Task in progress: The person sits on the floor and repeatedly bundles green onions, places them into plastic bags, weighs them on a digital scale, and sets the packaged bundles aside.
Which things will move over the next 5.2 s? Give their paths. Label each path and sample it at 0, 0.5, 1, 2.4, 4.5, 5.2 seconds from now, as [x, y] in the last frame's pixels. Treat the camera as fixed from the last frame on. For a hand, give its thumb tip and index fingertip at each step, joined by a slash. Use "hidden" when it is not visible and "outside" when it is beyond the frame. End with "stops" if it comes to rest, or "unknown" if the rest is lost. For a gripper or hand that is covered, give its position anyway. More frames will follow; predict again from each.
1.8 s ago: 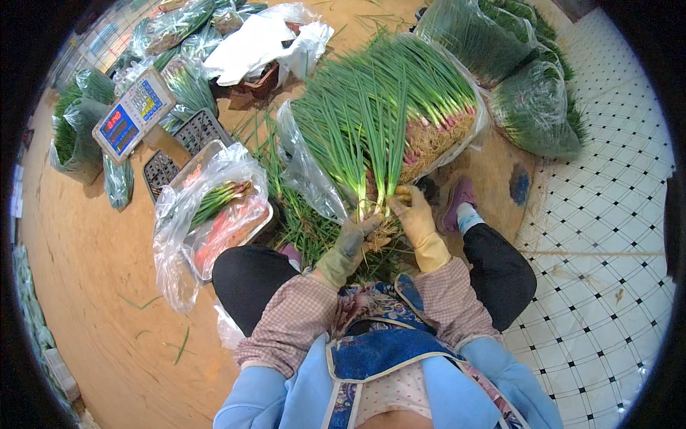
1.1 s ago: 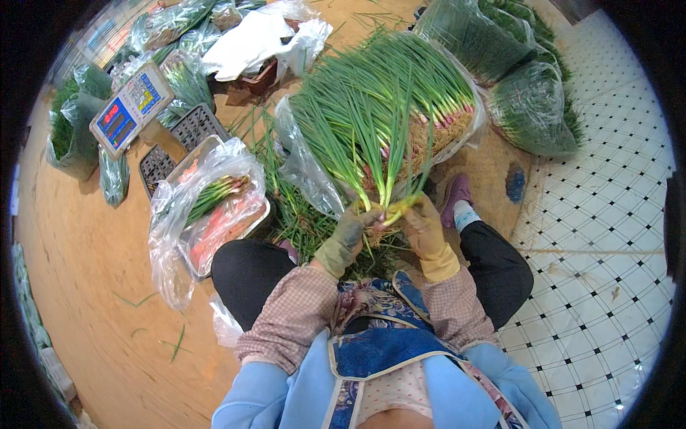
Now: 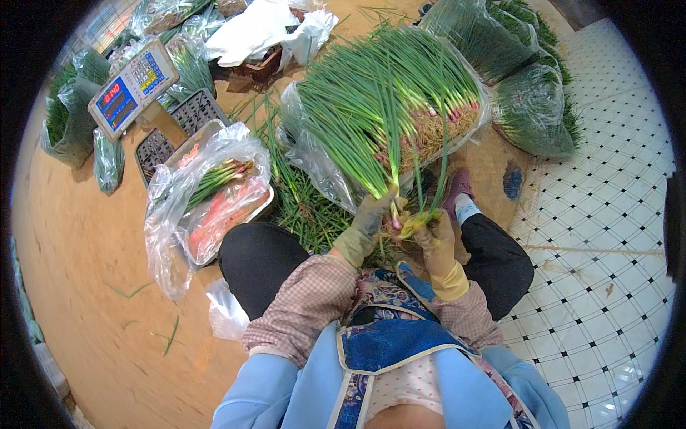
bunch of green onions: [379, 166] [367, 162] [385, 175] [370, 173] [372, 174] [329, 165]
left hand: [394, 191]/[402, 201] [383, 188]/[387, 186] [391, 211]/[395, 210] [388, 222]/[391, 212] [377, 213]/[370, 208] [361, 185]/[364, 176]
right hand: [418, 225]/[420, 217] [446, 222]/[447, 214] [397, 194]/[389, 194] [380, 202]/[389, 200] [385, 196]/[392, 193] [411, 191]/[413, 200]

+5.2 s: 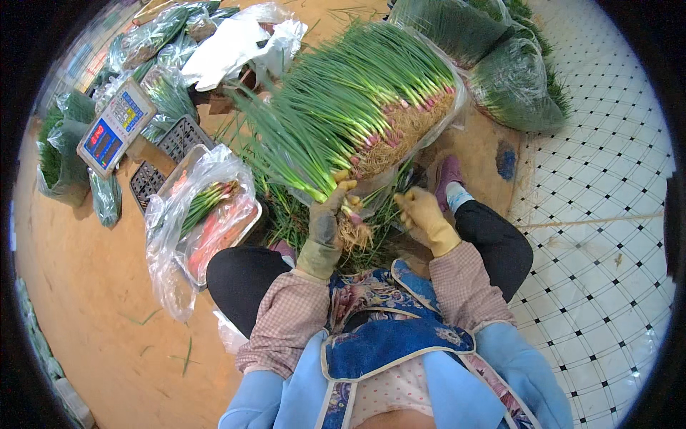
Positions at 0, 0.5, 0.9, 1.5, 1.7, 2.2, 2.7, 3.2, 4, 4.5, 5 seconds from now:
bunch of green onions: [309, 172] [309, 175] [329, 173] [331, 167] [343, 170] [337, 169] [338, 172] [334, 169] [335, 172] [334, 165] [337, 172]
left hand: [342, 187]/[345, 178] [346, 187]/[347, 180] [358, 189]/[361, 181] [358, 193]/[353, 184] [365, 194]/[364, 186] [357, 189]/[360, 182] [360, 194]/[357, 187] [361, 198]/[352, 189] [360, 199]/[360, 191] [357, 198]/[355, 188] [358, 196]/[358, 185]
right hand: [397, 187]/[401, 195] [378, 121]/[390, 112] [389, 171]/[386, 174] [365, 165]/[367, 168] [395, 175]/[383, 172] [398, 173]/[397, 182] [377, 185]/[384, 178] [364, 178]/[374, 175] [374, 177]/[378, 179] [369, 191]/[373, 191] [373, 174]/[373, 178]

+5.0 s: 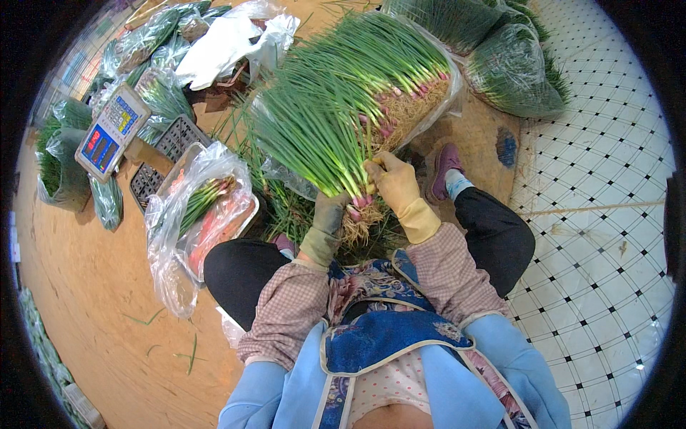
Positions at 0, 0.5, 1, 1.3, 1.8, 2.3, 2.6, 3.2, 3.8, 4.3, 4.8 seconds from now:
bunch of green onions: [332, 163] [329, 162] [327, 165] [325, 163] [326, 165] [326, 162] [320, 159] [324, 162] [328, 168] [322, 167] [289, 170]
left hand: [354, 187]/[354, 175] [352, 183]/[356, 179] [355, 188]/[356, 179] [360, 189]/[361, 182] [353, 191]/[361, 190] [352, 192]/[361, 192] [358, 190]/[353, 179] [355, 190]/[358, 184] [349, 193]/[358, 191] [351, 189]/[355, 187] [322, 179]/[333, 180]
right hand: [368, 163]/[369, 168] [373, 174]/[372, 172] [366, 200]/[355, 178] [360, 182]/[366, 175] [364, 174]/[366, 173] [367, 174]/[371, 167] [358, 176]/[361, 174] [357, 170]/[362, 175] [371, 152]/[374, 152] [362, 175]/[368, 170] [388, 141]/[392, 135]

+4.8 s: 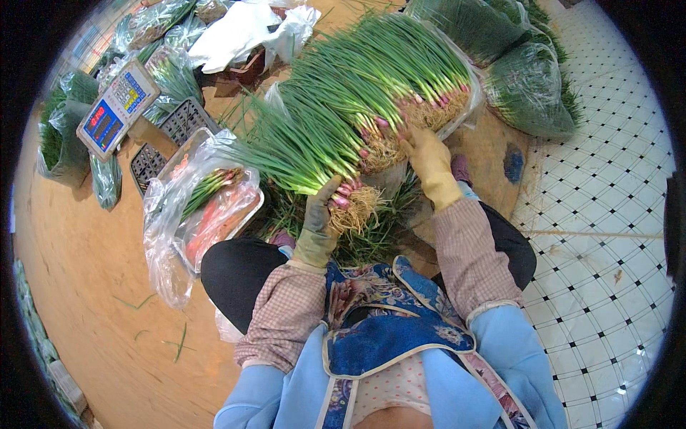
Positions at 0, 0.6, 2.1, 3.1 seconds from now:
bunch of green onions: [305, 169] [329, 169] [136, 255] [184, 180]
clear plastic bag with green onions: [194, 202] [194, 202] [184, 205] [178, 182]
left hand: [336, 181]/[347, 183] [361, 188]/[364, 186] [144, 267]/[140, 259] [248, 216]/[229, 191]
right hand: [404, 148]/[408, 143] [408, 158]/[414, 143] [207, 237]/[186, 220] [389, 152]/[386, 140]

